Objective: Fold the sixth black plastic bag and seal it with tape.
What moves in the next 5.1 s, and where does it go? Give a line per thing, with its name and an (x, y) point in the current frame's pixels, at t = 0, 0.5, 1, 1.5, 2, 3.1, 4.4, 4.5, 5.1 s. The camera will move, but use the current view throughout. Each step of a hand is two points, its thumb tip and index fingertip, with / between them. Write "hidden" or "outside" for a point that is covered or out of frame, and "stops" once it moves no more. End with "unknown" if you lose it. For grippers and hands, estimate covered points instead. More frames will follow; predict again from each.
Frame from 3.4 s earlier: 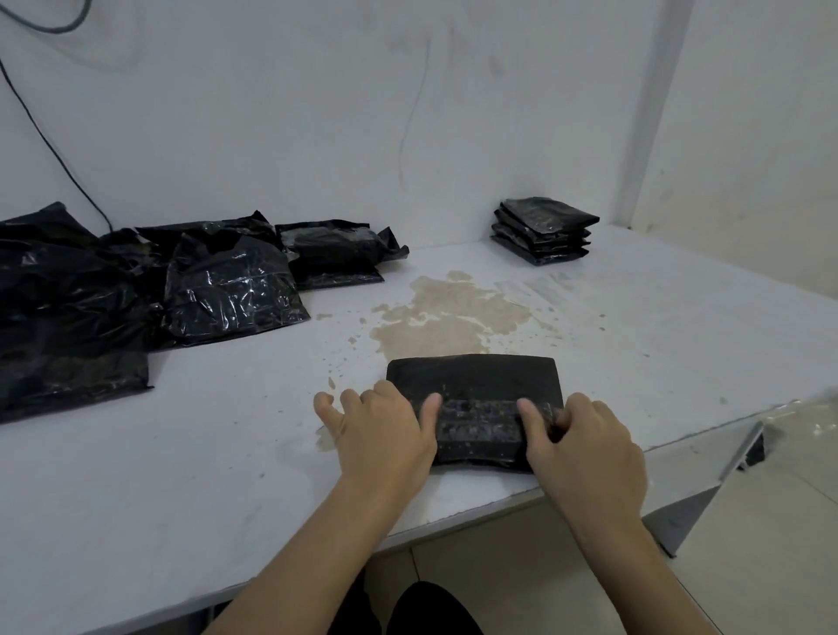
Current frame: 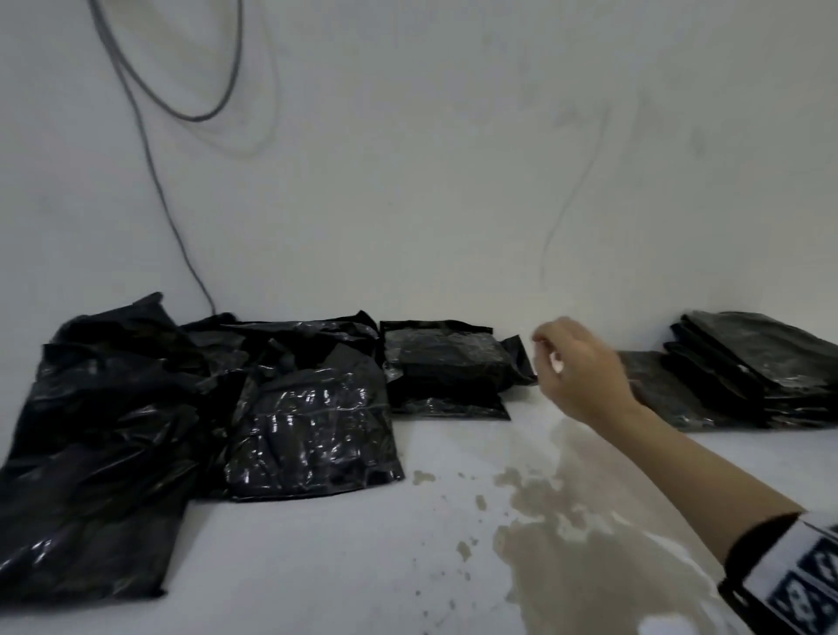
glossy black plastic bag: (312, 429) (305, 431) (334, 471) outside outside hidden hidden hidden outside

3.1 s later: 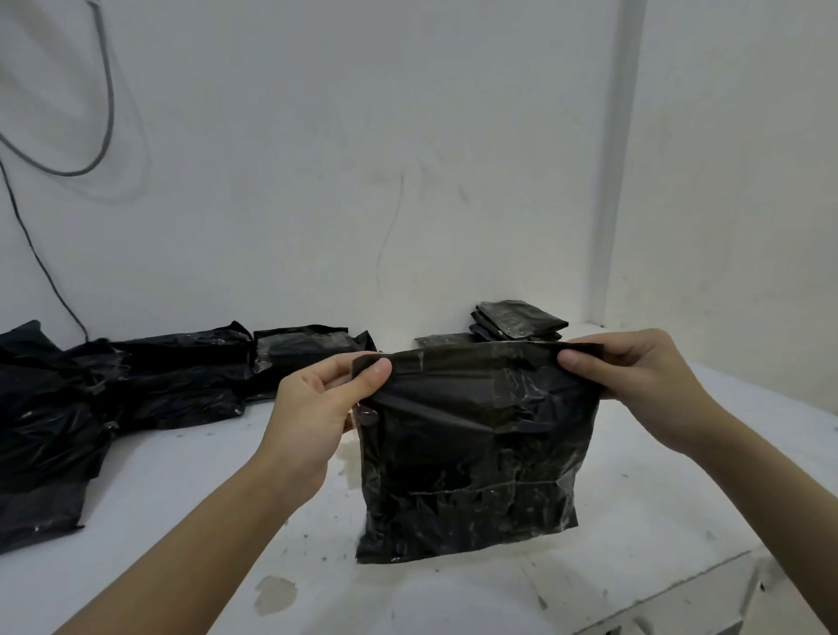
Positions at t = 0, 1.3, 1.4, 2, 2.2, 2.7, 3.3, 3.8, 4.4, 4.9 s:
glossy black plastic bag: (471, 450) (506, 447) (523, 462) (510, 508) (508, 510) (504, 516) (543, 526) (530, 535) (533, 540) (537, 545)
left hand: (387, 365)/(392, 356) (418, 360)/(437, 368) (428, 368)/(446, 376) (426, 395)/(416, 399) (429, 411)/(422, 407) (428, 435)/(405, 431) (459, 443)/(459, 438) (460, 457)/(469, 456) (454, 458)/(463, 458) (505, 502)/(469, 507)
right hand: (564, 357)/(547, 348) (638, 363)/(597, 339) (637, 356)/(603, 339) (565, 388)/(565, 385) (558, 407)/(556, 400) (558, 421)/(555, 416) (586, 418)/(581, 408) (595, 441)/(589, 439) (595, 449)/(590, 451) (578, 478)/(607, 494)

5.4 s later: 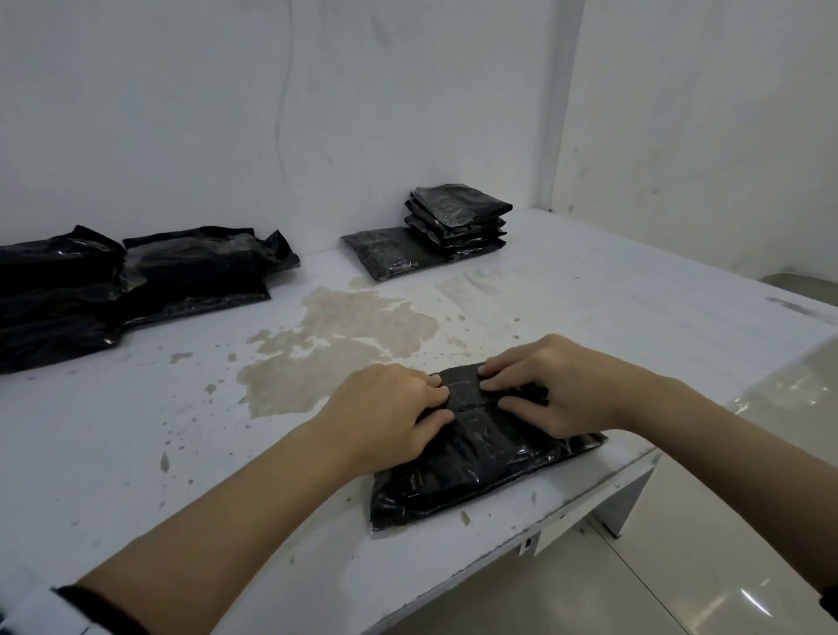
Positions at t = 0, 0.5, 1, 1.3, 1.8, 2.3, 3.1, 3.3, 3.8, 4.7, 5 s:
left hand: (459, 400)/(449, 401) (414, 402)/(454, 372) (383, 425)/(464, 379) (365, 449)/(444, 392) (364, 423)/(441, 381) (358, 428)/(432, 384) (413, 395)/(397, 359) (414, 407)/(381, 369) (415, 429)/(461, 339) (422, 437)/(509, 380) (427, 434)/(514, 379)
right hand: (500, 399)/(477, 391) (540, 384)/(471, 371) (557, 388)/(475, 373) (578, 411)/(485, 381) (578, 403)/(492, 381) (558, 407)/(515, 396) (488, 380)/(498, 337) (495, 388)/(493, 350) (493, 389)/(496, 351) (699, 436)/(662, 466) (715, 427)/(715, 436)

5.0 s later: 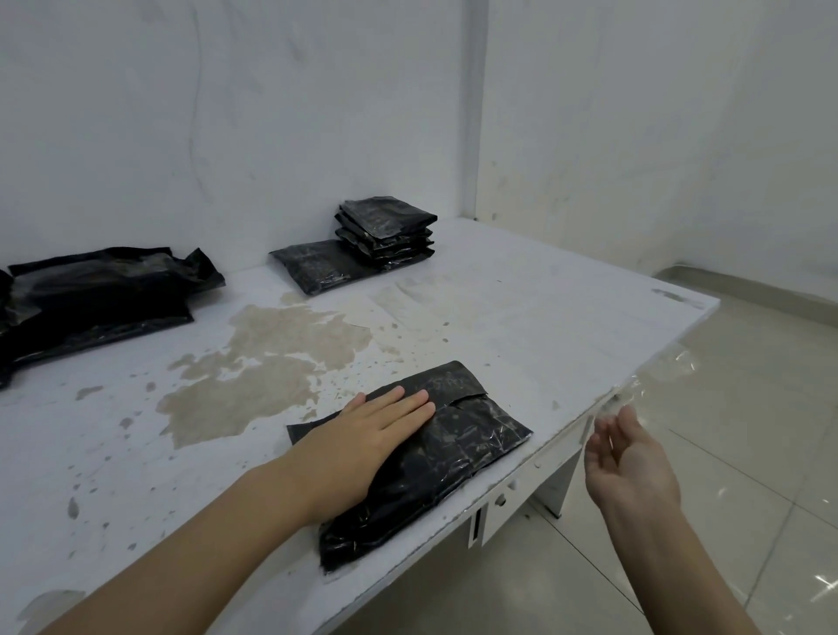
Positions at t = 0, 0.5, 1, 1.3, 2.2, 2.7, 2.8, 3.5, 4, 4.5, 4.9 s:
glossy black plastic bag: (414, 458) (416, 455) (419, 450) (418, 439) (411, 450) stops
strip of clear tape: (626, 398) (646, 324) (554, 281) (560, 268) (438, 273) (420, 278) (419, 278) (440, 277) (438, 280) (453, 287) (469, 300)
left hand: (362, 442)/(439, 380) (378, 436)/(444, 384) (393, 447)/(434, 384) (417, 444)/(431, 387) (436, 397)/(393, 315) (435, 386)/(388, 352) (431, 387)/(380, 343) (407, 453)/(445, 360) (415, 456)/(445, 364) (412, 446)/(418, 357) (416, 453)/(414, 340)
right hand: (612, 404)/(612, 412) (597, 287)/(601, 301) (613, 209)/(592, 224) (554, 163)/(553, 204) (442, 181)/(438, 196) (437, 196)/(435, 200) (439, 199)/(438, 200) (452, 194)/(463, 184) (445, 178)/(465, 161) (456, 190)/(488, 165) (487, 237)/(505, 207)

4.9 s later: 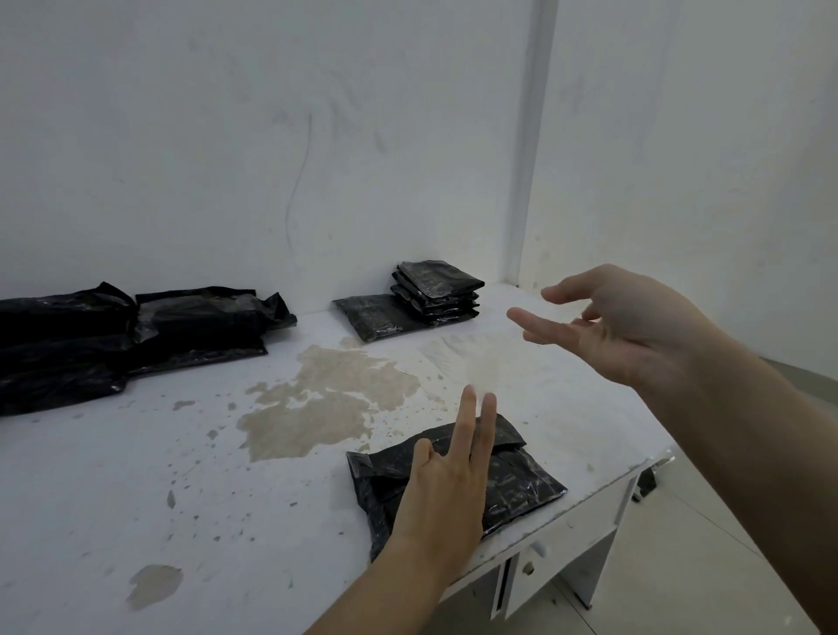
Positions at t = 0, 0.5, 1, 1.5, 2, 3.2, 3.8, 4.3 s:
glossy black plastic bag: (456, 487) (457, 485) (456, 487) (456, 484) (457, 492) (457, 508) (457, 508) (451, 505)
strip of clear tape: (517, 360) (502, 374) (504, 376) (494, 355) (488, 356) (470, 443) (445, 457) (441, 464)
left hand: (458, 492)/(466, 389) (497, 421)/(419, 366) (546, 416)/(440, 370) (472, 405)/(454, 399) (442, 424)/(447, 445) (419, 440)/(408, 461) (380, 475)/(375, 496) (365, 492)/(350, 516)
right hand: (537, 312)/(553, 290) (543, 363)/(538, 354) (550, 368)/(505, 335) (509, 311)/(500, 297) (517, 272)/(526, 293) (522, 396)/(519, 417) (517, 407)/(522, 446) (505, 419)/(519, 457)

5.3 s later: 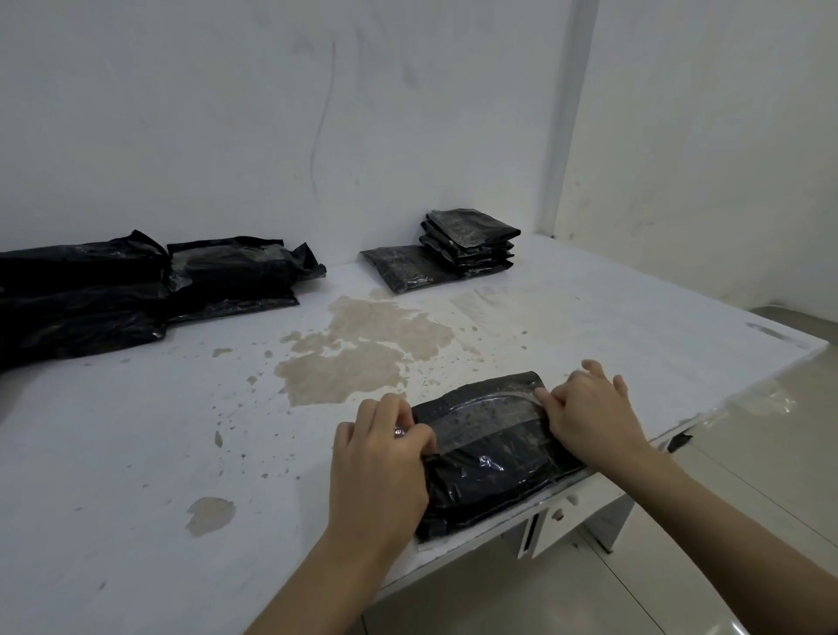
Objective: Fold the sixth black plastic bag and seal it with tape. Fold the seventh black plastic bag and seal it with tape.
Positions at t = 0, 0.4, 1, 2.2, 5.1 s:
glossy black plastic bag: (487, 452) (454, 448) (452, 448) (453, 448) (409, 261)
strip of clear tape: (482, 419) (459, 422) (450, 425) (452, 422) hidden
left hand: (405, 479)/(426, 465) (452, 397)/(445, 360) (482, 447)/(377, 383) (412, 388)/(386, 399) unknown
right hand: (537, 387)/(550, 425) (503, 420)/(521, 440) (492, 414)/(521, 441) (493, 404)/(514, 424) unknown

